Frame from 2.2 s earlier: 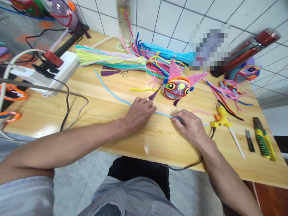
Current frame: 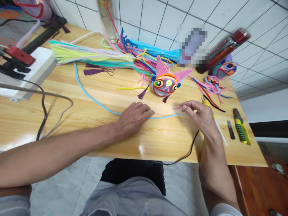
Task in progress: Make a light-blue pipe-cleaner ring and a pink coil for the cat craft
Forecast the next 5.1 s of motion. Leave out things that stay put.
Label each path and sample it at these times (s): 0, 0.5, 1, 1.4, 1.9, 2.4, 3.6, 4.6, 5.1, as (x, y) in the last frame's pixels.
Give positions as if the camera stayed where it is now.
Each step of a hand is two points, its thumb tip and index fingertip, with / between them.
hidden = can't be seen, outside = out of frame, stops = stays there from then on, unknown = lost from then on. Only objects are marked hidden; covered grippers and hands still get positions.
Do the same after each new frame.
long light-blue pipe cleaner: (108, 110) (110, 111) (108, 106) (106, 103) (120, 105) (152, 119) (153, 121) (147, 122) (148, 122)
short pink pipe cleaner: (180, 107) (180, 103) (189, 102) stops
left hand: (146, 114)/(150, 115) (147, 119)/(151, 119) (147, 116)/(147, 117) (144, 115)/(146, 117) (151, 119)/(151, 117) (150, 118)/(148, 117) (151, 120)/(149, 120) (154, 126)/(153, 124) (153, 126)/(153, 124)
right hand: (184, 107)/(180, 107) (182, 104)/(179, 104) (216, 98)/(211, 94) (172, 122)/(169, 120) (173, 125)/(175, 127) (215, 138)/(212, 138) (163, 125)/(164, 126) (159, 128)/(159, 129) (160, 129)/(159, 130)

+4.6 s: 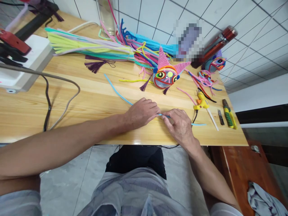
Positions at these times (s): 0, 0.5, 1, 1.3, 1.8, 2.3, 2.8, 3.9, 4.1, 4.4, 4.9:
long light-blue pipe cleaner: (151, 112) (151, 112) (149, 112) (148, 112) (149, 112) (146, 111) (154, 112) (116, 105) (110, 105) (107, 106) (90, 119)
left hand: (158, 115)/(156, 113) (156, 115)/(155, 114) (155, 115)/(155, 113) (156, 115)/(154, 114) (155, 115)/(154, 114) (154, 113)/(153, 113) (150, 107)/(152, 109) (153, 111)/(153, 109) (150, 108)/(151, 109) (150, 109)/(151, 108) (145, 84)/(146, 86)
right hand: (162, 116)/(162, 117) (163, 117)/(162, 118) (163, 117)/(162, 118) (161, 117)/(161, 118) (162, 117)/(161, 118) (164, 117)/(162, 118) (178, 119)/(177, 117) (163, 114)/(162, 113) (162, 113)/(160, 113) (170, 114)/(169, 114) (158, 107)/(157, 103)

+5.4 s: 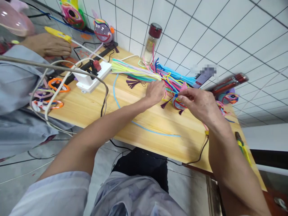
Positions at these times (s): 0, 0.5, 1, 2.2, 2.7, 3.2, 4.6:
long light-blue pipe cleaner: (134, 123) (134, 123) (134, 123) (134, 123) (134, 123) (134, 123) (138, 127)
light-blue pipe cleaner: hidden hidden hidden (201, 87) (235, 108) (251, 141) (226, 149)
left hand: (162, 86)/(162, 88) (156, 80)/(159, 78) (158, 82)/(160, 75) (175, 81)/(175, 77) (190, 60)/(189, 63) (224, 132)/(223, 130) (171, 134)/(171, 135)
right hand: (180, 97)/(177, 97) (184, 97)/(181, 97) (206, 78)/(204, 79) (212, 89)/(210, 91) (269, 128)/(266, 130) (277, 171)/(264, 163) (225, 150)/(220, 145)

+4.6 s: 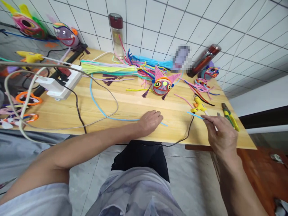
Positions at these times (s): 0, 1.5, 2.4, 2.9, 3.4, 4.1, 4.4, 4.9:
long light-blue pipe cleaner: (113, 119) (119, 117) (131, 108) (120, 105) (117, 102) (100, 89) (108, 88) (115, 88)
light-blue pipe cleaner: (205, 119) (190, 125) (187, 125) (183, 123) (178, 122) (173, 119) (174, 120) (184, 121)
left hand: (157, 119)/(158, 121) (104, 91)/(100, 87) (101, 76)/(103, 76) (89, 62)/(95, 61) (101, 64)/(102, 66) (129, 76)/(130, 75) (146, 102)/(147, 98) (153, 107)/(152, 108)
right hand: (204, 120)/(199, 117) (160, 114)/(159, 116) (174, 117)/(174, 119) (166, 114)/(166, 116) (152, 110)/(152, 112) (143, 101)/(142, 102) (158, 104)/(157, 101) (170, 116)/(168, 115)

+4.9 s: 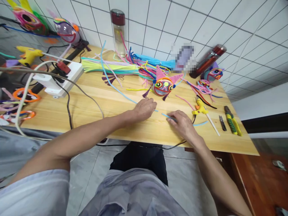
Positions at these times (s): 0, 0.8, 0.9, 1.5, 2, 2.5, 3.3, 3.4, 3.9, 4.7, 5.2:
light-blue pipe cleaner: (184, 124) (184, 117) (184, 117) (184, 117) (184, 117) (184, 117) (181, 125) (172, 128) (173, 115) stops
yellow hot glue gun: (201, 107) (201, 107) (201, 107) (201, 107) (201, 104) (198, 98) (192, 104) (192, 104) (192, 104) (191, 106) (178, 103)
left hand: (154, 108)/(153, 109) (156, 110)/(155, 113) (156, 110)/(155, 113) (153, 114)/(155, 115) (154, 110)/(154, 112) (156, 110)/(155, 113) (155, 105)/(155, 108) (154, 102)/(154, 104) (154, 105)/(154, 107) (155, 107)/(156, 109) (154, 103)/(155, 105)
right hand: (170, 118)/(168, 117) (199, 117)/(194, 115) (216, 120)/(214, 119) (205, 112)/(205, 120) (199, 106)/(201, 113) (198, 104)/(199, 108) (183, 127)/(181, 128) (175, 128)/(172, 130) (188, 111)/(191, 115) (187, 116)/(185, 112) (177, 110)/(174, 111)

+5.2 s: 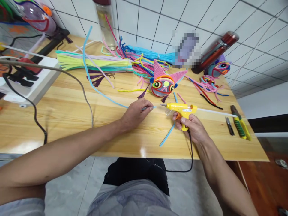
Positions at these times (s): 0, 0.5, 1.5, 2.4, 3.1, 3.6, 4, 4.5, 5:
yellow hot glue gun: (182, 110) (181, 112) (178, 113) stops
right hand: (180, 118)/(176, 117) (179, 119)/(174, 121) stops

